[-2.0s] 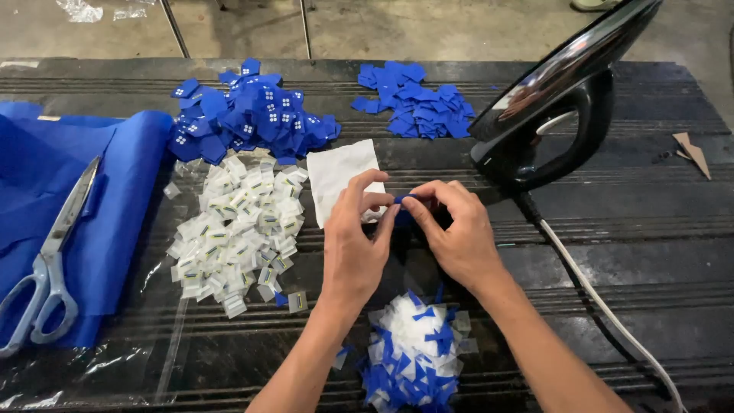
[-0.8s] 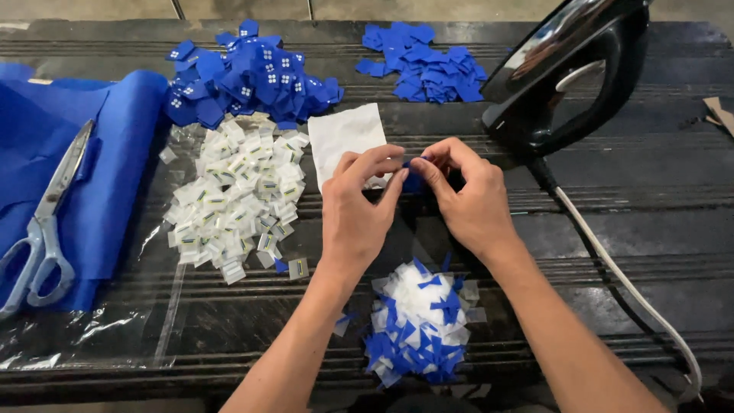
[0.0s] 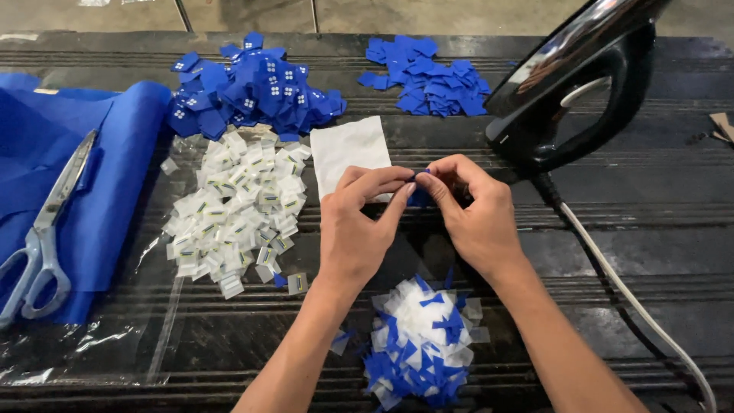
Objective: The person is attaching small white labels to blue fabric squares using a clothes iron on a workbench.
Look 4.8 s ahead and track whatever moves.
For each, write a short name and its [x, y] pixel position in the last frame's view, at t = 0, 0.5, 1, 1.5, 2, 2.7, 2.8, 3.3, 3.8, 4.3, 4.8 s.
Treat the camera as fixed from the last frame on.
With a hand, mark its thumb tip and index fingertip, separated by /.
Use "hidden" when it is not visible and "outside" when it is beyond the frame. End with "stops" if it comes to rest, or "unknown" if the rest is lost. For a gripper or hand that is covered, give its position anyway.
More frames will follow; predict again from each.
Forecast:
blue fabric piece with white logo: [421, 189] [422, 188] [411, 168] [412, 170] [411, 172] [410, 179] [411, 178] [402, 173] [397, 173] [406, 175] [412, 178]
clear label backing film: hidden hidden [411, 162] [413, 166] [412, 169] [415, 171] [416, 170] [419, 187] [407, 291] hidden hidden
left hand: [412, 188]/[413, 174] [414, 187]/[412, 173] [400, 174]/[403, 161] [402, 177]/[407, 163] [400, 179]/[408, 166] [398, 177]/[407, 163] [397, 178]/[406, 164] [389, 175]/[397, 159] [382, 173]/[390, 164] [393, 173]/[398, 160] [403, 181]/[399, 163]
right hand: [420, 173]/[423, 181] [420, 171]/[423, 179] [409, 173]/[419, 163] [407, 176]/[416, 168] [409, 179]/[415, 173] [415, 174]/[419, 166] [417, 171]/[421, 165] [425, 183]/[424, 180] [409, 293]/[407, 290] [428, 162]/[427, 142] [417, 173]/[416, 168]

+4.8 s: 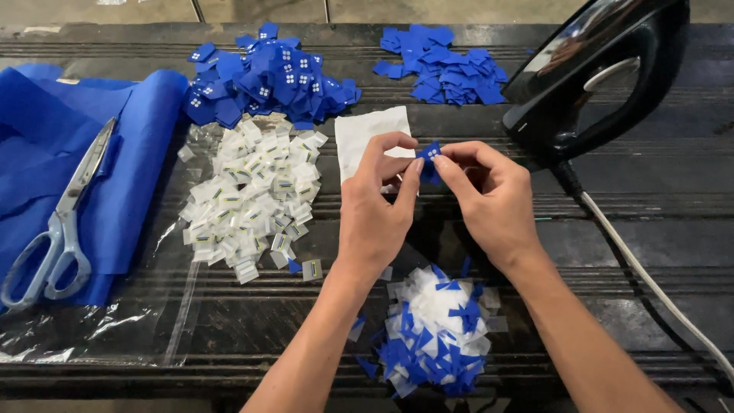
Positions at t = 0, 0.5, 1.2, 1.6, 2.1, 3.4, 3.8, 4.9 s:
blue fabric piece with white logo: [429, 162] [429, 161] [428, 168] [431, 170] [432, 167] [426, 159] [427, 159] [401, 144]
left hand: [420, 165]/[416, 145] [419, 164]/[416, 145] [426, 167]/[423, 161] [427, 166]/[426, 165] [424, 163]/[424, 163] [414, 161]/[414, 158] [415, 163]/[416, 159] [395, 147]/[387, 147]
right hand: [433, 156]/[432, 152] [441, 164]/[436, 159] [436, 166]/[434, 167] [436, 167]/[435, 169] [439, 163]/[436, 166] [428, 159]/[432, 155] [425, 159]/[431, 150] [438, 152]/[437, 147]

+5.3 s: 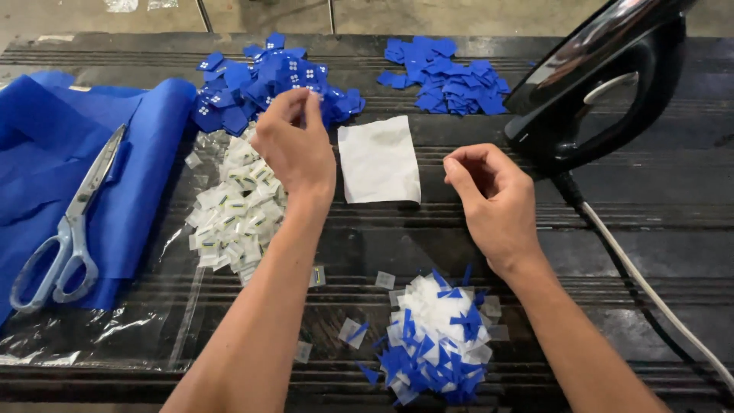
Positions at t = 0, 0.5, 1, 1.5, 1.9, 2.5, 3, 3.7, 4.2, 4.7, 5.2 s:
blue fabric pentagon: hidden hidden hidden hidden hidden hidden [440, 138] [426, 161] [427, 167] [425, 162] [428, 161]
blue fabric pentagon: hidden hidden hidden hidden hidden hidden [441, 134] [444, 153] [450, 159] [449, 146] [436, 121]
left hand: [313, 96]/[311, 95] [310, 109]/[314, 107] [413, 139]/[419, 122] [443, 138]/[432, 122] [445, 139]/[432, 116] [448, 130]/[447, 106] [436, 168]/[445, 156] [405, 167]/[422, 155] [416, 153]/[420, 153] [419, 173]/[426, 167] [404, 170]/[421, 169]
right hand: [449, 160]/[445, 160] [447, 165]/[442, 165] [442, 167]/[438, 166] [445, 167]/[441, 165] [444, 167]/[440, 166] [446, 167]/[441, 163] [471, 161]/[464, 156] [456, 170]/[457, 148] [454, 167]/[454, 162] [453, 155]/[452, 152] [450, 136]/[441, 133]

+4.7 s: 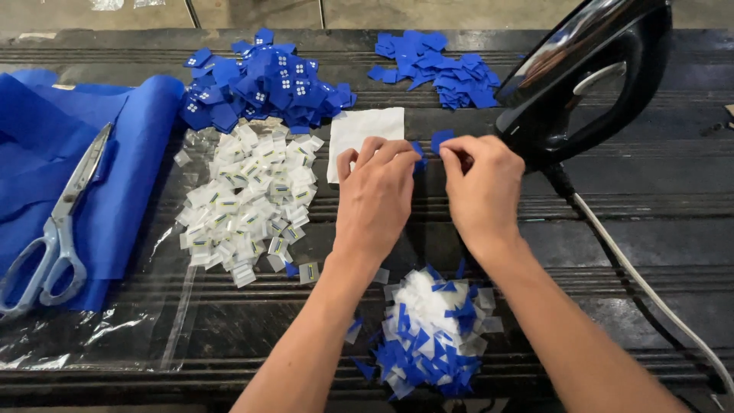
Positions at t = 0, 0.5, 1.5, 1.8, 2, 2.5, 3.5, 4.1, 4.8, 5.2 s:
blue fabric pentagon: [417, 156] [421, 155] [423, 159] [424, 161] [423, 171] [419, 180] stops
blue fabric pentagon: [442, 140] [428, 115] stops
small blue fabric scrap: hidden hidden [427, 159] [433, 252] [444, 257] stops
left hand: [412, 167]/[419, 161] [397, 164]/[414, 163] [401, 164]/[414, 168] [403, 166]/[414, 185] [391, 176]/[425, 181] [386, 167]/[414, 178] [406, 175]/[425, 179] [280, 211]/[273, 185] [229, 204]/[232, 188] [213, 198]/[215, 182]
right hand: [445, 149]/[444, 146] [442, 130]/[433, 127] [439, 158]/[440, 155] [443, 255]/[428, 250] [436, 232]/[427, 240] [427, 181]/[428, 163] [427, 181]/[429, 162] [340, 181]/[333, 159] [285, 183]/[280, 177] [285, 164]/[280, 156]

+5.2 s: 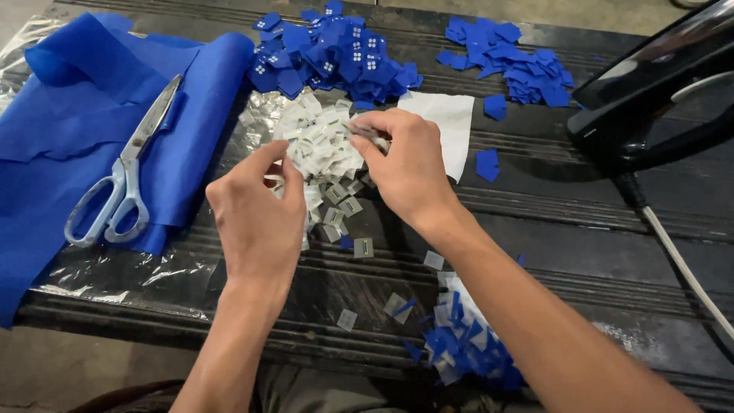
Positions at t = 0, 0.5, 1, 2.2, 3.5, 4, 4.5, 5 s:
small white logo label: hidden hidden hidden hidden hidden [324, 140] [332, 107] [467, 131]
left hand: [287, 160]/[289, 144] [290, 162]/[288, 141] [314, 171]/[300, 138] [304, 180]/[297, 142] [300, 146]/[297, 102] [302, 147]/[302, 106] [326, 114]/[319, 78] [456, 139]/[435, 100]
right hand: [353, 136]/[348, 128] [317, 176]/[315, 127] [349, 162]/[348, 117] [318, 172]/[328, 124] [321, 147]/[324, 150] [323, 145]/[329, 145] [334, 103]/[327, 101] [475, 140]/[465, 123]

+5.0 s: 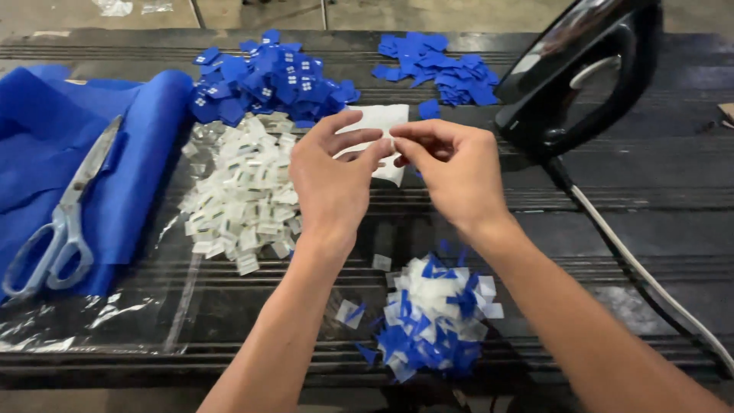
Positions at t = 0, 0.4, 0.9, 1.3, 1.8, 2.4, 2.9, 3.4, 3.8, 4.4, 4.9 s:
small white logo label: [388, 137] [438, 154] [435, 156] [425, 160] [429, 160] [425, 161] [426, 163] [426, 163] [426, 163] [426, 163] hidden
white pressing cloth: [374, 138] [374, 138] [374, 138] [374, 138] [374, 138] [374, 138] [374, 138] [374, 138] [374, 138] [367, 128] [405, 120]
left hand: [382, 145]/[358, 111] [432, 156]/[407, 129] [427, 162]/[405, 133] [423, 181]/[427, 175] [422, 183]/[426, 177] [420, 184]/[426, 179] [420, 186]/[426, 178] [418, 185]/[423, 179] [392, 188]/[404, 160] [364, 156]/[371, 131] [408, 178]/[423, 128]
right hand: [400, 144]/[388, 129] [442, 153]/[444, 129] [431, 163]/[433, 157] [432, 161]/[429, 154] [436, 157]/[433, 150] [433, 163]/[429, 147] [437, 150]/[434, 138] [437, 152]/[431, 143] [441, 150]/[435, 140] [449, 132]/[434, 121] [438, 110]/[415, 106]

